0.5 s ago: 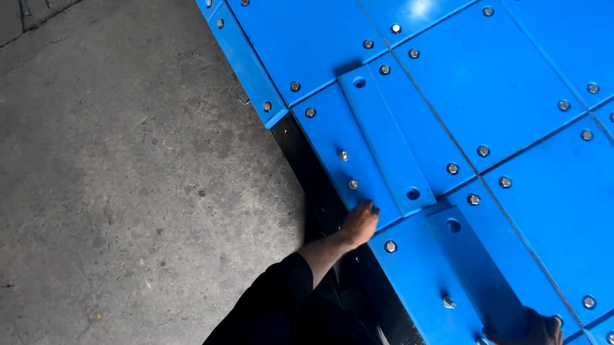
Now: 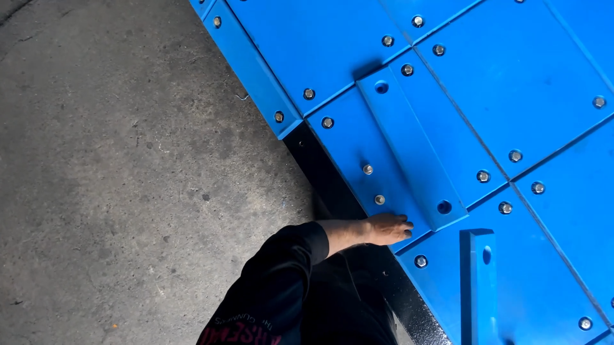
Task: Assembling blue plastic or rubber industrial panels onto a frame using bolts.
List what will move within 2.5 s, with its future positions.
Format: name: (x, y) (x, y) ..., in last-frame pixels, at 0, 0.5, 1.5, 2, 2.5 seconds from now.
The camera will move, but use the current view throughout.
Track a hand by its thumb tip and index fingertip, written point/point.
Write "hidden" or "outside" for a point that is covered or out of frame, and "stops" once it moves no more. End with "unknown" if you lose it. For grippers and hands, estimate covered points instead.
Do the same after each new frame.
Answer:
left hand: (400, 237)/(399, 234) (392, 239)/(391, 238) (398, 220)/(403, 220) (399, 223)/(406, 221) (405, 235)/(418, 233)

